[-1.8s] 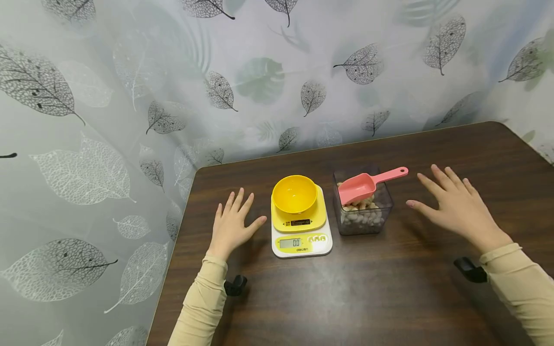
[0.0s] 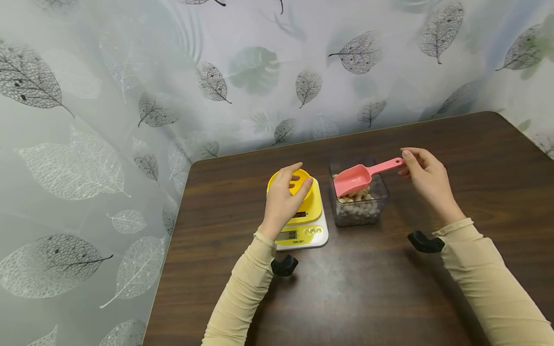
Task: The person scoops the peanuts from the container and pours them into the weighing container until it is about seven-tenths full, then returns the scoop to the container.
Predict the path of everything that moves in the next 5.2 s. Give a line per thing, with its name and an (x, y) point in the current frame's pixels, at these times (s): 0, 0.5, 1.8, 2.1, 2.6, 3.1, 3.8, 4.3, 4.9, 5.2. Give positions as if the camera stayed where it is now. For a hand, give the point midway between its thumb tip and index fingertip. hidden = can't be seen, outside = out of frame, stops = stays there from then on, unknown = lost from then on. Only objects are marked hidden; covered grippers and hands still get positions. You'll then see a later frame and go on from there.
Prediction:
left hand: (309, 172) (342, 181) (348, 187) (348, 188) (348, 189) (349, 189) stops
right hand: (405, 153) (394, 156) (383, 154) (376, 159) (385, 160) (385, 163) (380, 167) (381, 162) stops

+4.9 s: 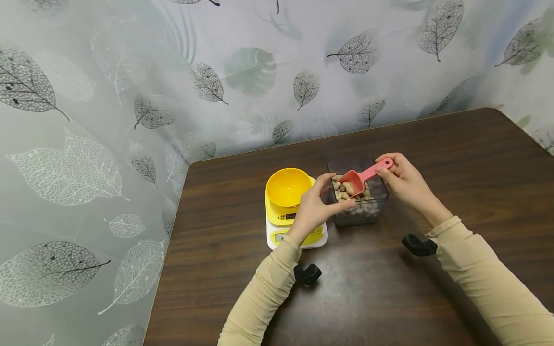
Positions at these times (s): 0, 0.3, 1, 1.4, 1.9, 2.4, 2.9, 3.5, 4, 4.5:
pink plastic scoop: (358, 179) (359, 179) (362, 179) (361, 180) (363, 180) (368, 181) (374, 180) (376, 181) (377, 175) (361, 159)
small scoopful of peanuts: hidden hidden hidden hidden (347, 188) (348, 189) (349, 186) (351, 185) (351, 180) (336, 164)
left hand: (347, 188) (347, 188) (346, 190) (346, 190) (346, 189) (346, 188) (346, 188) (346, 188) (344, 185) (326, 170)
right hand: (379, 163) (378, 161) (383, 163) (382, 164) (388, 163) (395, 165) (402, 169) (407, 171) (409, 165) (395, 147)

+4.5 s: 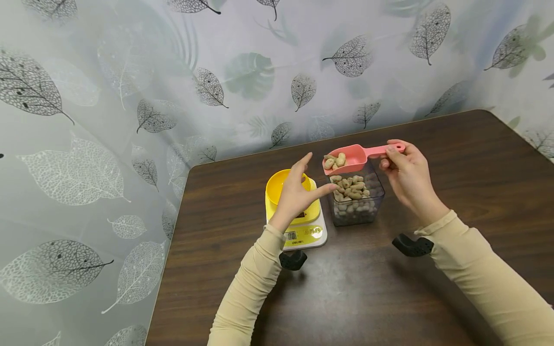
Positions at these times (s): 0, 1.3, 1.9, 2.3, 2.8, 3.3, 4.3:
pink plastic scoop: (358, 157) (313, 169) (314, 172) (313, 173) (315, 160) (347, 144) (366, 162)
small scoopful of peanuts: (334, 161) (296, 176) (287, 194) stops
left hand: (325, 169) (286, 189) (287, 190) (286, 190) (286, 180) (316, 173) (342, 183)
right hand: (390, 145) (337, 155) (332, 154) (332, 155) (338, 142) (376, 122) (379, 141)

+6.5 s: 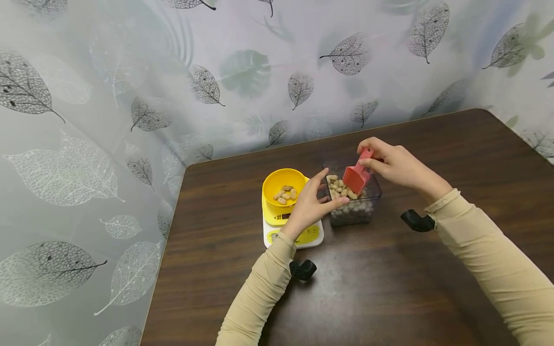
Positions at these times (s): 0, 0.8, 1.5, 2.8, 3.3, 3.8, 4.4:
right hand: (361, 159) (365, 167) (365, 172) (369, 169) (373, 167) stops

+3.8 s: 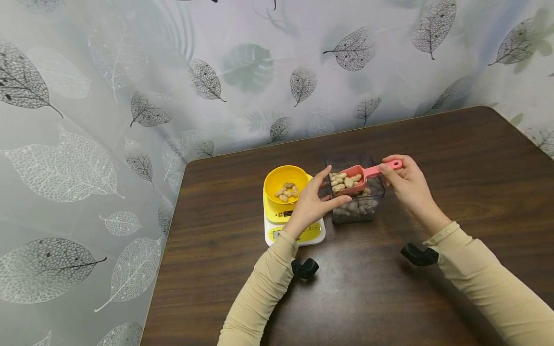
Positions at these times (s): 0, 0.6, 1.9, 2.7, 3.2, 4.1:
pink plastic scoop: (361, 175) (359, 174) (372, 174) (368, 164) (344, 155) (315, 163)
larger scoopful of peanuts: (347, 182) (345, 181) (357, 177) (351, 168) (327, 159) (302, 169)
left hand: (342, 181) (342, 182) (342, 181) (336, 173) (313, 165) (284, 181)
right hand: (383, 163) (381, 164) (404, 167) (400, 155) (375, 144) (339, 149)

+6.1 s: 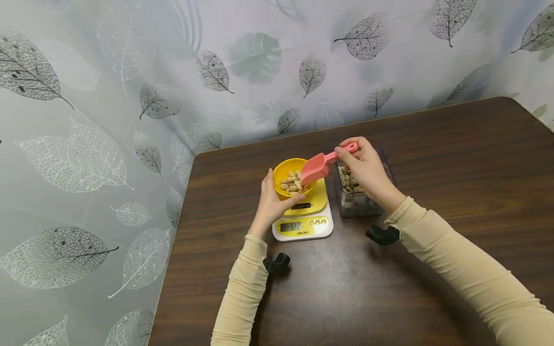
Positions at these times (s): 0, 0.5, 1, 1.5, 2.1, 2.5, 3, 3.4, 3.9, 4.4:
pink plastic scoop: (322, 164) (339, 146) (371, 142) (381, 159) (376, 163) (375, 166) (374, 166) (372, 168) (371, 169) (367, 172)
left hand: (288, 181) (297, 168) (324, 160) (348, 170) (353, 174) stops
right hand: (341, 146) (364, 127) (396, 121) (390, 143) (381, 150) (381, 152) (384, 150) (383, 153) (382, 158) (381, 152)

